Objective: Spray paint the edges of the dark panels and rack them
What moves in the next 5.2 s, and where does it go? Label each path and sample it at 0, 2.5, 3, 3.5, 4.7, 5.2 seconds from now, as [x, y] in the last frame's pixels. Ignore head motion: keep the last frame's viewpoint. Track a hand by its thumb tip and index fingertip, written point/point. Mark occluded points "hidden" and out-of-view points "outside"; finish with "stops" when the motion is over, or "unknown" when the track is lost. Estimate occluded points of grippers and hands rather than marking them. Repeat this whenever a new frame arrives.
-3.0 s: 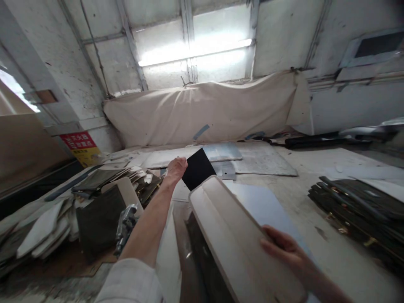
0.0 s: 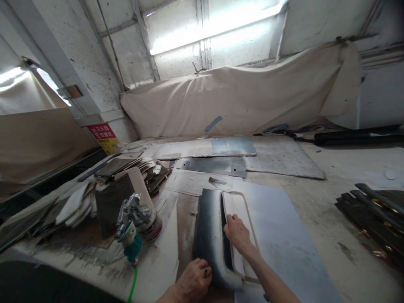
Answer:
dark panel with cream flap: [239, 229] [229, 228] [229, 228] [227, 226] [231, 229] [231, 229]
black masking sheet with white overspray: [210, 237] [204, 230] stops
paint spray gun with green hose: [136, 223] hidden hidden [234, 249] [254, 246] [258, 250]
left hand: [210, 279]/[207, 282] [232, 265]/[233, 232] [231, 264]/[232, 232] [223, 253]/[226, 243] unknown

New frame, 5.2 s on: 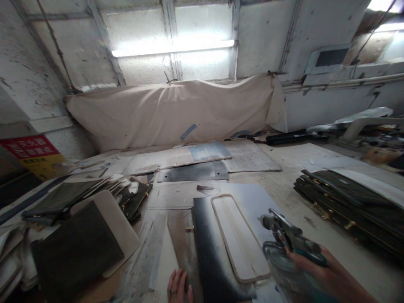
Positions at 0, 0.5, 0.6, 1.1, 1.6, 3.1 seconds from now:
paint spray gun with green hose: [288, 247] [277, 266] [277, 270] [295, 281] [322, 291] outside
left hand: [186, 285]/[187, 271] [184, 289]/[184, 276] [184, 290]/[184, 277] [185, 293]/[184, 280] outside/[180, 296] outside
right hand: [288, 251]/[289, 256] [277, 274]/[276, 271] [277, 277]/[274, 275] [293, 288]/[289, 284] [323, 300]/[313, 289] outside

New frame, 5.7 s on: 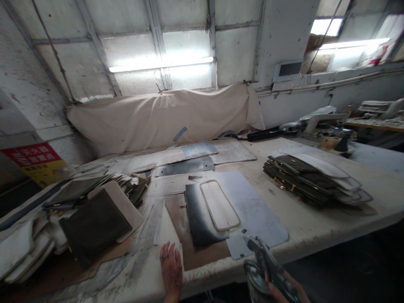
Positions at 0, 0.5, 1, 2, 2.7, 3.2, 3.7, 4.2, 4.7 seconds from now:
paint spray gun with green hose: hidden hidden hidden [250, 256] [262, 277] [279, 275] [273, 281] [266, 290] [270, 285]

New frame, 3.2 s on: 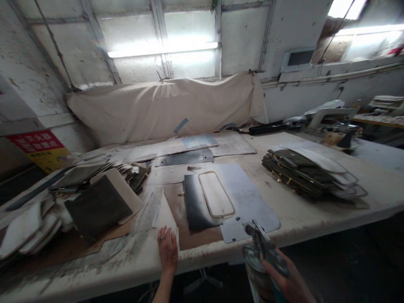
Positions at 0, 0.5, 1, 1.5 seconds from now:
paint spray gun with green hose: [262, 254] [256, 259] [248, 265] [253, 262]
right hand: [261, 259]/[257, 249] [255, 266]/[252, 254] [248, 274]/[242, 263] [253, 268]/[248, 259]

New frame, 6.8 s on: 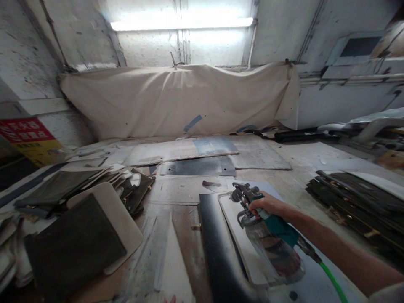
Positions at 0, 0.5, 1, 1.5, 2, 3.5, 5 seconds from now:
paint spray gun with green hose: [262, 224] [279, 242] [310, 279] outside outside outside [282, 245]
right hand: [251, 209]/[250, 209] [267, 227]/[265, 227] [292, 259]/[297, 265] [323, 302]/outside outside outside [269, 225]/[270, 229]

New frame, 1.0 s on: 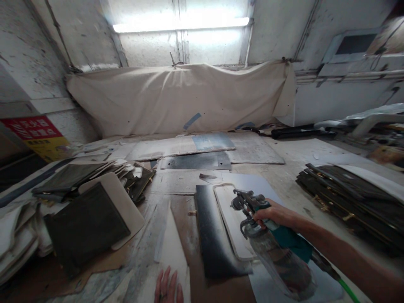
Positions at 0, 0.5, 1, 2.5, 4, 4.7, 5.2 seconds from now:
paint spray gun with green hose: [266, 231] [282, 256] [298, 278] [268, 272] [254, 213] [276, 247] outside
left hand: [174, 287]/[174, 274] [177, 294]/[177, 277] [179, 299]/[177, 283] outside/[170, 289] [173, 289]/[173, 275] [175, 297]/[173, 281] outside/[176, 292]
right hand: [256, 218]/[259, 222] [272, 243]/[277, 248] [283, 264]/[283, 266] [256, 260]/[257, 264] [245, 199]/[246, 203] [265, 223]/[266, 226] [301, 299]/outside

